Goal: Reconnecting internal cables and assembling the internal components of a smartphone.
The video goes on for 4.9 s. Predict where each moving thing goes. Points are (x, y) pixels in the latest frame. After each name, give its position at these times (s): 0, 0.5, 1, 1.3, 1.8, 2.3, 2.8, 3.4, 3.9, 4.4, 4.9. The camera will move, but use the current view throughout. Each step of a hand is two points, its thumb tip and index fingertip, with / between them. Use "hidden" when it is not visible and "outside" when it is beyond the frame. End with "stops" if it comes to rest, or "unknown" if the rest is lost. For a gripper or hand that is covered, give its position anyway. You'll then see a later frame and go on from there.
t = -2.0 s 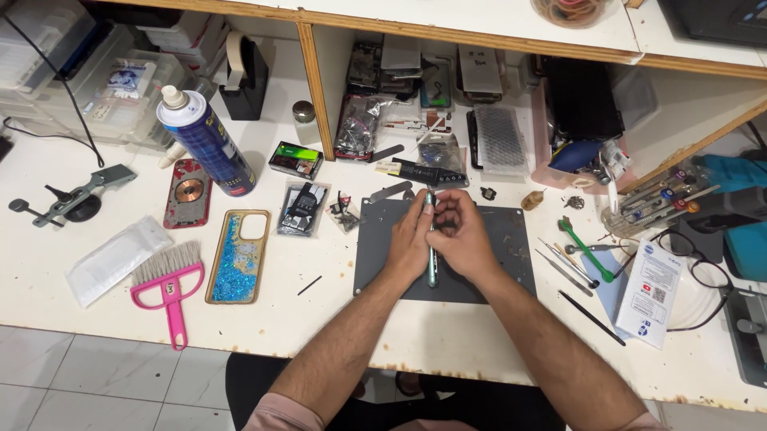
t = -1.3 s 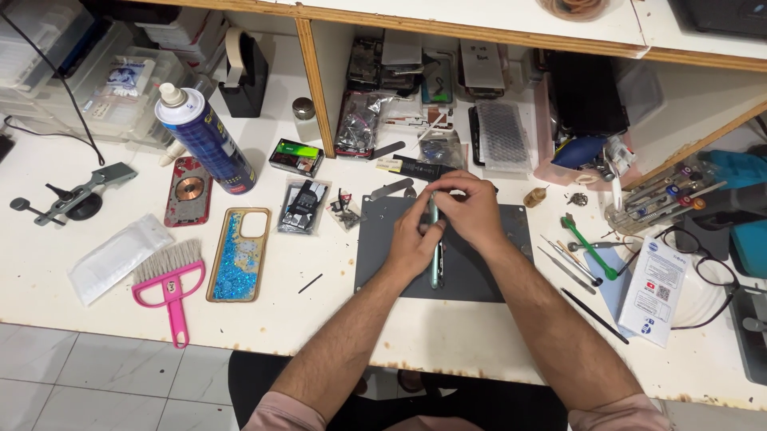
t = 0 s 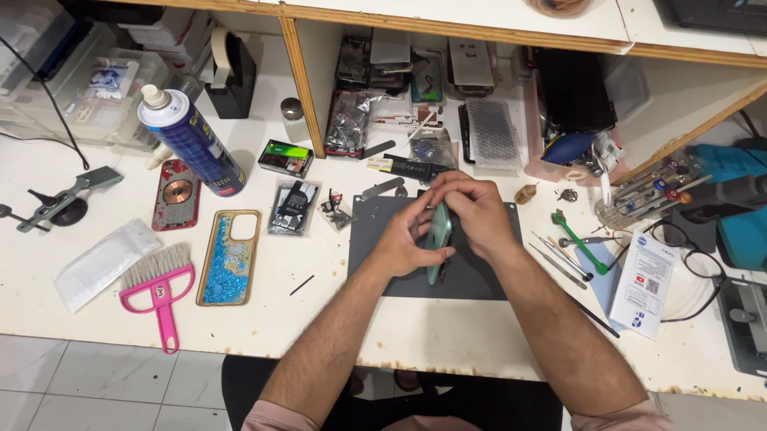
mint green phone housing: (437, 242) (436, 240) (425, 225) (436, 235) (434, 255) stops
black phone display panel: (446, 243) (444, 240) (430, 223) (439, 230) (433, 253) (433, 253) (434, 248) (435, 238) (435, 235) stops
left hand: (452, 256)/(435, 187) (451, 255)/(438, 186) (435, 224)/(413, 175) (442, 245)/(426, 189) (419, 282)/(402, 229) (416, 280)/(404, 232) (421, 262)/(404, 231) (419, 236)/(409, 231) (419, 232)/(409, 231) (417, 225)/(410, 230) (400, 209)/(399, 235)
right hand: (446, 201)/(431, 201) (446, 194)/(433, 189) (435, 258)/(442, 224) (447, 271)/(453, 231) (444, 286)/(448, 237) (445, 284)/(450, 237) (450, 270)/(457, 233) (456, 246)/(462, 231) (455, 238)/(457, 231) (460, 233)/(463, 226) (457, 237)/(462, 220)

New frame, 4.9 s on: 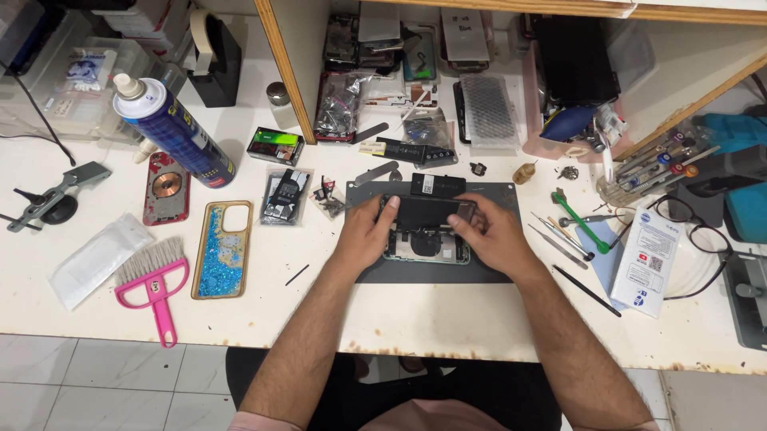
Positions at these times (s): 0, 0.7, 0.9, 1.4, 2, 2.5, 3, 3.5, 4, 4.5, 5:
mint green phone housing: (427, 244) (427, 244) (427, 244) (427, 244) (423, 243) (432, 230) (439, 238) (434, 239) (428, 217) (415, 204) (415, 191)
black phone display panel: (429, 214) (424, 220) (458, 150) (483, 107) (494, 120) stops
black spudger stick: (587, 290) (587, 290) (587, 290) (587, 290) (587, 290) (587, 290) (587, 290) (576, 289) (585, 284) (484, 237) (448, 223)
left hand: (392, 194)/(393, 221) (386, 199)/(405, 209) (364, 190)/(380, 197) (360, 192)/(365, 198) (361, 195)/(365, 205) (366, 197)/(367, 199) (401, 221)/(444, 217) (399, 215)/(446, 218) (395, 195)/(449, 198) (390, 181)/(434, 187) (389, 168)/(430, 173)
right hand: (453, 220)/(458, 202) (435, 251)/(438, 197) (448, 197)/(476, 152) (467, 132)/(511, 122) (436, 274)/(437, 222) (430, 270)/(452, 215) (437, 280)/(457, 235) (579, 296)/(565, 276) (578, 285)/(578, 267) (477, 226)/(466, 215) (439, 224)/(431, 216)

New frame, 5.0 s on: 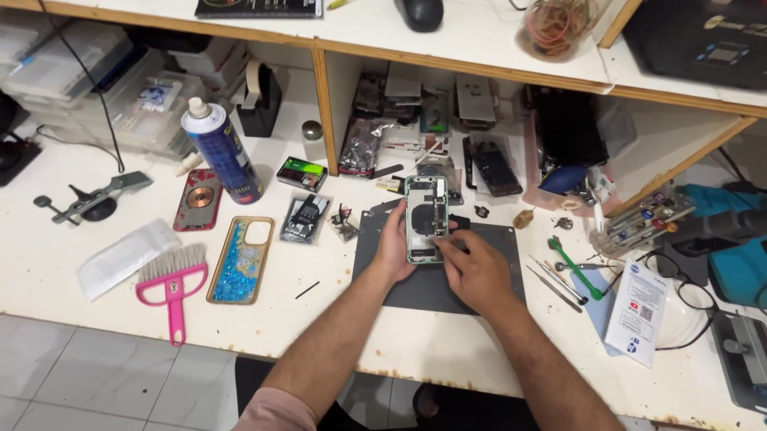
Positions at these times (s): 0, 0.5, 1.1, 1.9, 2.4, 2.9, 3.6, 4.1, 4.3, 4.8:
mint green phone housing: (427, 219) (428, 222) (436, 218) (474, 170) (464, 178) (442, 204) stops
black spudger stick: (455, 245) (452, 244) (460, 244) hidden hidden (475, 226) stops
left hand: (405, 198)/(441, 207) (406, 201)/(444, 211) (415, 196)/(442, 203) (471, 140)/(493, 171) (447, 154)/(483, 171) (423, 186)/(456, 193) (419, 189)/(450, 195) (416, 191)/(449, 196) (418, 190)/(451, 196) (419, 188)/(457, 195)
right hand: (446, 252)/(438, 244) (446, 256)/(434, 246) (454, 252)/(438, 239) (355, 398)/(338, 387) (424, 275)/(419, 252) (460, 232)/(452, 227) stops

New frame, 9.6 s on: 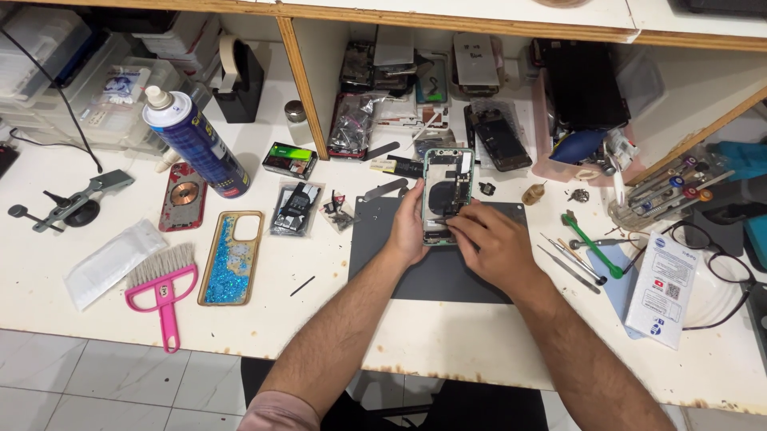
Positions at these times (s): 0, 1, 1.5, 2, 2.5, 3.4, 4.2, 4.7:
black spudger stick: (461, 218) (457, 218) (456, 218) (451, 230) (483, 217) (496, 215) (503, 206) (503, 212)
left hand: (421, 178)/(448, 185) (416, 178)/(442, 182) (413, 177)/(438, 181) (413, 176)/(455, 180) (410, 177)/(434, 174) (419, 173)/(462, 183) stops
right hand: (453, 224)/(449, 219) (452, 228)/(446, 224) (454, 227)/(449, 224) (449, 231)/(445, 229) (468, 208)/(465, 204) (479, 200)/(472, 194) (490, 195)/(481, 188) (486, 199)/(482, 194)

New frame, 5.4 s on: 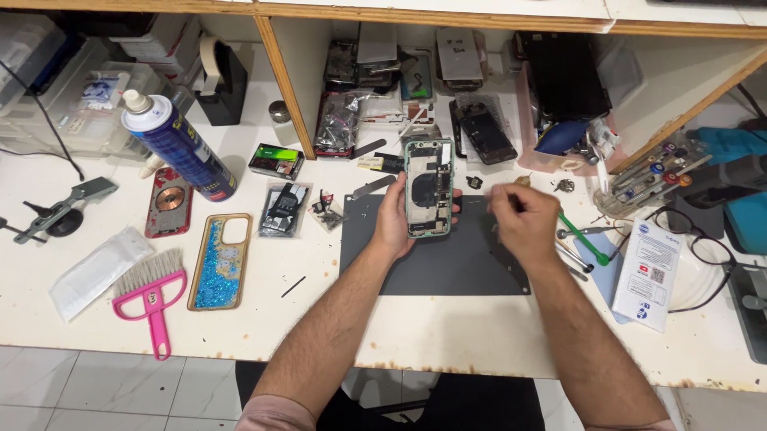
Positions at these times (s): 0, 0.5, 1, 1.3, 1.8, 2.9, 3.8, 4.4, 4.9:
black spudger stick: (513, 204) (583, 209) (586, 236) (595, 226) (577, 241) (618, 246) (618, 246) (618, 246) hidden
left hand: (404, 171)/(449, 178) (404, 172)/(449, 180) (400, 171)/(448, 180) (400, 173)/(446, 176) (401, 169)/(447, 179) (397, 171)/(443, 173) (395, 172)/(440, 174) (400, 175)/(447, 180) (438, 191)/(456, 194)
right hand: (496, 183)/(488, 198) (562, 205)/(566, 204) (583, 246)/(581, 235) (582, 235)/(583, 218) (573, 245)/(565, 237) (693, 220)/(682, 208) (660, 214)/(658, 214) (650, 195)/(648, 203) (561, 201)/(558, 185)

